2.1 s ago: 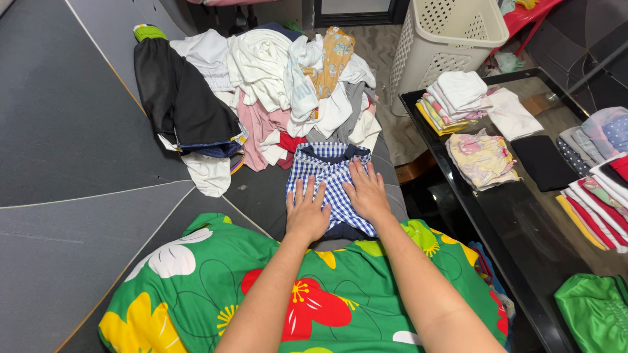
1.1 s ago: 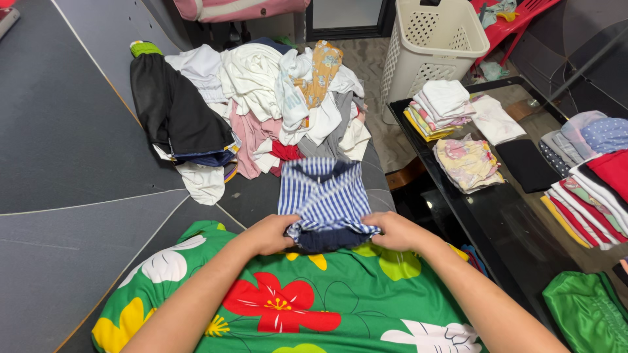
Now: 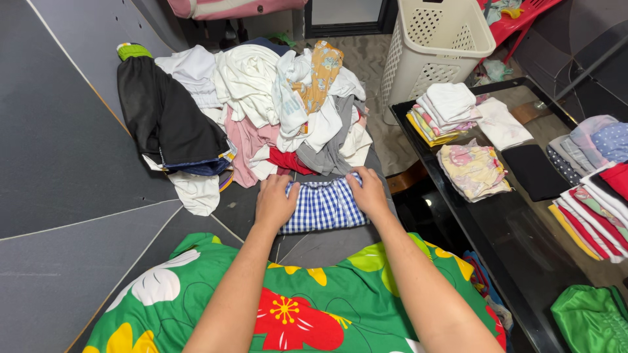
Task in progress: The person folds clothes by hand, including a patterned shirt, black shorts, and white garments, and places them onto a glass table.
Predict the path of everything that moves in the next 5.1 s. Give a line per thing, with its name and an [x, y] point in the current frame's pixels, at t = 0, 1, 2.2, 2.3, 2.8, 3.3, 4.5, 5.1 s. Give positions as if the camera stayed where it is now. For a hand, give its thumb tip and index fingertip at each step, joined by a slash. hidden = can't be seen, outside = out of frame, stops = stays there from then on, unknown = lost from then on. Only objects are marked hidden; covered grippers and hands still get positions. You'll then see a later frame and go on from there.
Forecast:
blue and white checkered garment: [324, 205] [325, 201] [330, 213] [330, 215] [323, 205] [321, 201] [328, 209] [330, 221]
left hand: [296, 186]/[289, 183] [309, 193]/[303, 178] [288, 197]/[289, 195] [301, 207]/[284, 203] [316, 211]/[291, 191] [302, 194]/[305, 185] [299, 192]/[301, 200] [308, 192]/[312, 199]
right hand: [351, 176]/[355, 171] [342, 189]/[347, 177] [371, 190]/[364, 191] [366, 201]/[365, 199] [339, 211]/[350, 185] [331, 220]/[352, 195] [333, 218]/[322, 210] [342, 213]/[327, 210]

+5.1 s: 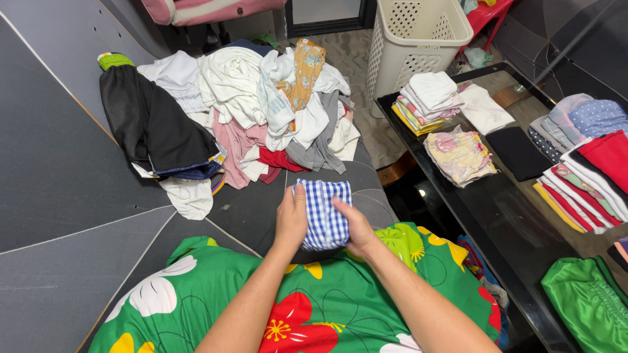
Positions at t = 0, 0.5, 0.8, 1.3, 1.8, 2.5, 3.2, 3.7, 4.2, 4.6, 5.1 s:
blue and white checkered garment: [323, 213] [327, 210] [361, 179] [541, 99] [522, 127] [533, 127] [520, 117] [522, 117] [533, 110] [537, 150] [537, 150]
black shorts with green waistband: [155, 121] [155, 121] [155, 121] [155, 121] [155, 121] [155, 121] [155, 121] [155, 121] [155, 121] [155, 121] [177, 132]
left hand: [299, 185]/[303, 193] [299, 181]/[298, 196] [321, 170]/[320, 179] [352, 190]/[338, 159] [353, 189]/[338, 157] [354, 188]/[340, 157] [353, 187]/[339, 156] [352, 189]/[337, 156] [352, 189]/[339, 156] [306, 168]/[302, 168] [201, 160]/[196, 146]
right hand: [333, 204]/[319, 202] [323, 229]/[316, 214] [362, 193]/[357, 180] [526, 126]/[560, 104] [497, 147]/[525, 128] [492, 149]/[528, 130] [482, 140]/[513, 115] [492, 145]/[516, 120] [489, 125]/[514, 109] [383, 173]/[385, 157] [314, 203]/[313, 191]

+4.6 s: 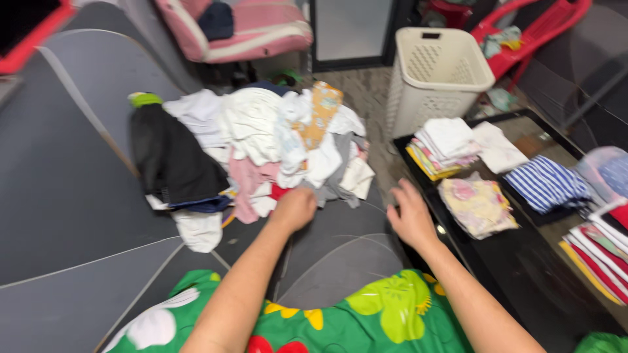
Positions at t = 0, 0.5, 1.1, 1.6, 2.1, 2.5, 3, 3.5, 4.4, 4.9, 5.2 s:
black shorts with green waistband: [175, 157] [190, 162] [290, 255] [309, 289] [334, 265] [299, 277] [308, 283] [299, 286] [313, 268] [294, 244] [290, 257]
left hand: [313, 199]/[309, 199] [211, 190]/[207, 176] [277, 288]/[286, 254] [317, 255]/[317, 244] [269, 225]/[270, 204] [257, 229]/[267, 235] [270, 262]/[268, 240] [271, 244]/[257, 229] [270, 265]/[268, 249] [230, 250]/[224, 212] [222, 252]/[225, 223]
right hand: [390, 209]/[393, 192] [319, 237]/[318, 225] [319, 259]/[314, 250] [309, 264]/[307, 238] [352, 222]/[345, 194] [361, 249]/[337, 233] [376, 248]/[363, 237] [360, 270]/[349, 244] [341, 247]/[331, 253] [349, 243]/[353, 206] [352, 261]/[351, 243]

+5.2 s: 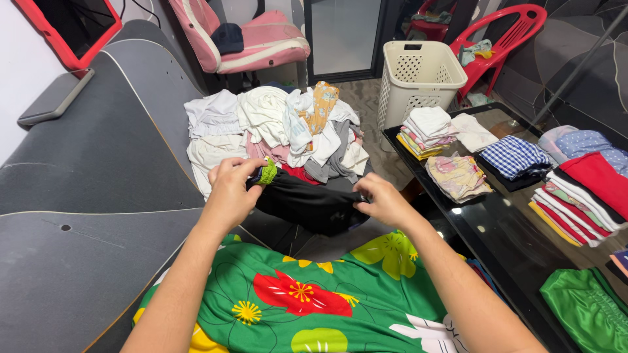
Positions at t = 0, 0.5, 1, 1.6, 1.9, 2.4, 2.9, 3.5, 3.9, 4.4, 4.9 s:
black shorts with green waistband: [310, 200] [328, 182] [328, 218] [320, 213] [311, 205] [336, 202] [332, 206] [328, 211] [348, 210] [463, 155] [448, 157]
left hand: [262, 187]/[265, 165] [278, 202]/[276, 181] [289, 243]/[292, 237] [279, 237]/[288, 222] [274, 221]/[284, 209] [330, 199]/[326, 178] [322, 198]/[314, 204] [316, 196]/[301, 200] [333, 186]/[330, 197] [339, 201]/[334, 185] [339, 199]/[334, 184]
right hand: [357, 206]/[356, 192] [385, 182]/[380, 169] [368, 241]/[360, 239] [349, 216]/[344, 209] [331, 231]/[330, 219] [328, 235]/[333, 228] [335, 213]/[342, 219] [340, 198]/[347, 198] [365, 189]/[365, 203] [494, 152]/[484, 157] [460, 151]/[466, 136]

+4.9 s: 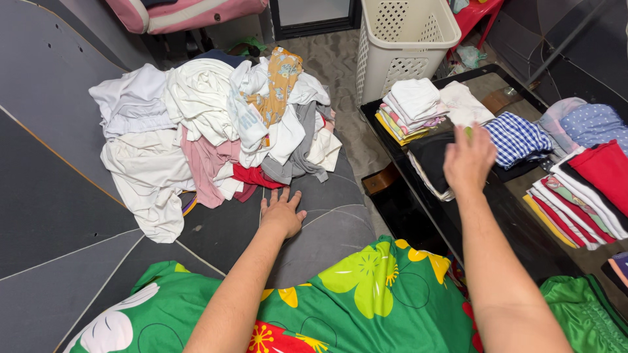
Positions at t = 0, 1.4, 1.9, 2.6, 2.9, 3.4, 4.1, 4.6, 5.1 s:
black shorts with green waistband: [437, 157] [453, 172] stops
orange patterned pants: [278, 84] [278, 84] [277, 91] [273, 105] [296, 164] [309, 210] [273, 223] [254, 196] [249, 230]
white garment with pale blue print: [247, 108] [247, 108] [247, 108] [231, 106] [234, 110] [194, 205] stops
left hand: [304, 213]/[298, 191] [233, 177]/[234, 154] [241, 163]/[249, 128] [216, 150]/[223, 140] [222, 155]/[216, 138] [289, 245]/[296, 212] [219, 173]/[240, 176] [103, 115]/[120, 116] [193, 143]/[203, 141]
right hand: [451, 148]/[460, 129] [319, 168]/[319, 158] [273, 153]/[273, 144] [275, 151]/[273, 148] [292, 202]/[292, 202] [322, 168]/[317, 166] [283, 200]/[281, 187] [333, 188]/[323, 175] [276, 282]/[261, 235]

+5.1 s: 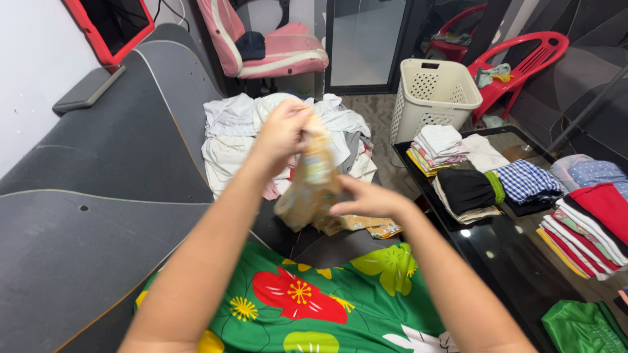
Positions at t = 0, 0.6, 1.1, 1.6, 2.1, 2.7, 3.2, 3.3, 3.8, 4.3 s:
orange patterned pants: [316, 186] [331, 219] [342, 221] [341, 176] [292, 183] [302, 195] [309, 181] [303, 187] [311, 188] [293, 195]
left hand: [307, 111]/[310, 113] [302, 204]/[326, 221] [298, 235]/[296, 227] [280, 162]/[275, 148] [272, 212]/[270, 216] [269, 203]/[267, 199] [309, 139]/[310, 144] [309, 124]/[310, 126] [309, 158]/[310, 152] [308, 140]/[310, 146]
right hand: [335, 213]/[326, 187] [359, 183]/[340, 174] [412, 202]/[397, 190] [432, 112]/[413, 106] [341, 238]/[345, 224] [353, 258]/[356, 263] [321, 156]/[313, 114] [317, 151]/[304, 125] [329, 153]/[325, 127] [359, 188]/[357, 190]

